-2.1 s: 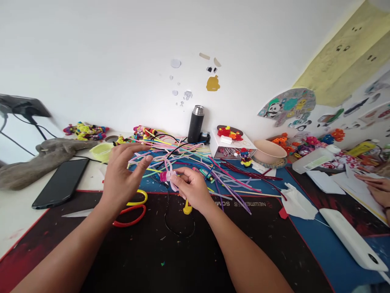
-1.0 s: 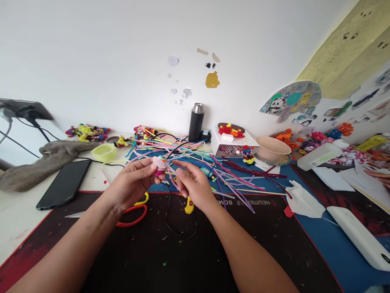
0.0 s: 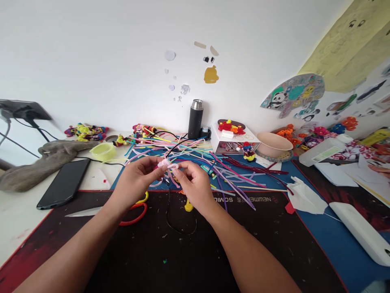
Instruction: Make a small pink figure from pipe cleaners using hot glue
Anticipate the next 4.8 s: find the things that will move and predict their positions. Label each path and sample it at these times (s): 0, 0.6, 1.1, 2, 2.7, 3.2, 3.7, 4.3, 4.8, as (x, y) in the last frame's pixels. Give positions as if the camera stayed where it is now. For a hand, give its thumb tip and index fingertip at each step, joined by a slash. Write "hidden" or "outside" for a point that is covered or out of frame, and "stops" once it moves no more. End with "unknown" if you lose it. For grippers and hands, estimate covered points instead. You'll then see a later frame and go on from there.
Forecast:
pink pipe cleaner figure: (166, 165) (173, 174) (174, 174) (171, 171) (162, 162) (165, 165) stops
left hand: (175, 168)/(167, 165) (180, 177)/(175, 173) (178, 178)/(176, 173) (174, 173)/(172, 169) (167, 164)/(163, 157) (173, 167)/(168, 161) (167, 165)/(164, 161) (174, 170)/(170, 162) (167, 164)/(164, 162)
right hand: (173, 169)/(173, 171) (177, 164)/(179, 172) (175, 164)/(179, 173) (173, 167)/(176, 172) (178, 162)/(176, 166) (176, 165)/(179, 171) (175, 166)/(178, 173) (181, 160)/(178, 171) (175, 166)/(179, 175)

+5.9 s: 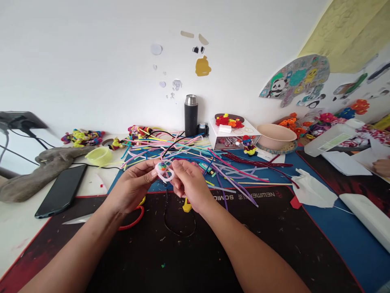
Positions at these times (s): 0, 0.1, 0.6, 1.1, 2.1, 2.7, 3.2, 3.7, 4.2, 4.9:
pink pipe cleaner figure: (163, 169) (160, 170) (156, 175) (154, 175) (164, 169) (162, 168) (164, 171) (165, 172) stops
left hand: (160, 169)/(161, 162) (158, 170)/(159, 163) (151, 175)/(155, 165) (153, 177)/(155, 167) (165, 168)/(164, 163) (163, 167)/(165, 162) (163, 169)/(169, 166) (161, 172)/(170, 169) (162, 173)/(171, 167) (165, 175)/(171, 169)
right hand: (173, 158)/(171, 173) (168, 162)/(170, 174) (162, 167)/(163, 182) (160, 172)/(162, 182) unknown

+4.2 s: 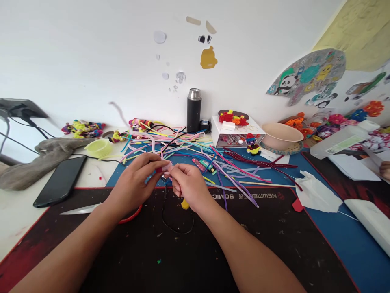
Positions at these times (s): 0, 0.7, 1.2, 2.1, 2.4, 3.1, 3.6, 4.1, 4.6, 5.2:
left hand: (162, 169)/(171, 164) (164, 171)/(171, 165) (164, 167)/(167, 164) (169, 172)/(168, 169) (169, 172)/(168, 169) (169, 173)/(169, 164) (172, 169)/(171, 170) (172, 171)/(167, 170) (171, 173)/(166, 163) (173, 173)/(174, 166)
right hand: (166, 164)/(169, 177) (167, 164)/(170, 178) (169, 159)/(170, 171) (167, 163)/(171, 170) (166, 162)/(172, 165) (169, 158)/(175, 167) (166, 162)/(175, 168) (168, 161)/(174, 168) (170, 160)/(175, 168) (169, 159)/(171, 168)

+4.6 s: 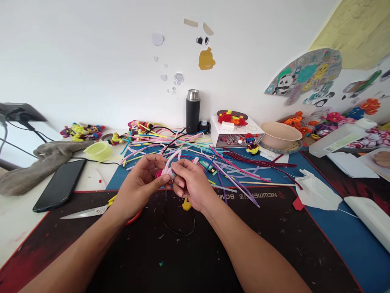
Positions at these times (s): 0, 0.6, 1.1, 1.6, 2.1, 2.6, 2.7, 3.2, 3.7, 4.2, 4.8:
pink pipe cleaner figure: (168, 173) (167, 174) (162, 168) stops
left hand: (171, 174)/(166, 165) (173, 175)/(174, 167) (166, 168)/(165, 163) (164, 167)/(164, 163) (165, 167)/(162, 163) (165, 165)/(163, 164) (165, 164)/(162, 164) (165, 165)/(164, 164) (165, 167)/(165, 163) (168, 169)/(165, 162) (165, 164)/(163, 165)
right hand: (170, 162)/(175, 169) (169, 161)/(172, 170) (172, 159)/(171, 167) (170, 161)/(173, 168) (169, 161)/(173, 169) (167, 164)/(172, 170) (166, 165)/(170, 169) (162, 165)/(169, 169) (161, 167)/(169, 169) (163, 167)/(169, 170) (161, 169)/(168, 172)

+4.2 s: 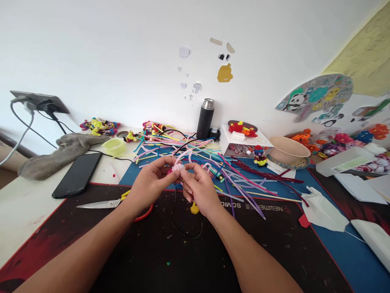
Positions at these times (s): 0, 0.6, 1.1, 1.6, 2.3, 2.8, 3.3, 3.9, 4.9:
right hand: (180, 169)/(183, 172) (178, 171)/(182, 174) (181, 168)/(185, 173) (180, 168)/(185, 174) (178, 169)/(185, 174) (178, 170)/(178, 169) (182, 166)/(178, 165) (182, 168)/(179, 163) (183, 166)/(184, 168)

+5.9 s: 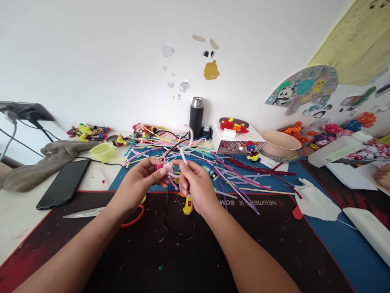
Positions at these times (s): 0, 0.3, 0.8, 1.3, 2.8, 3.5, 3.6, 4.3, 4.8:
pink pipe cleaner figure: (167, 168) (162, 163) (159, 162) (176, 184) (163, 166) (143, 154) (142, 154) (160, 163) (162, 167)
left hand: (172, 169)/(166, 168) (167, 165)/(159, 164) (165, 164)/(154, 162) (177, 189)/(171, 184) (166, 165)/(160, 167) (145, 151)/(139, 155) (145, 151)/(137, 155) (166, 164)/(154, 164) (165, 174)/(158, 167)
right hand: (178, 161)/(173, 165) (181, 159)/(173, 163) (179, 160)/(168, 172) (189, 153)/(178, 166) (165, 169)/(163, 187) (171, 167)/(168, 179) (163, 176)/(161, 185) (161, 183)/(166, 192) (165, 179)/(168, 189)

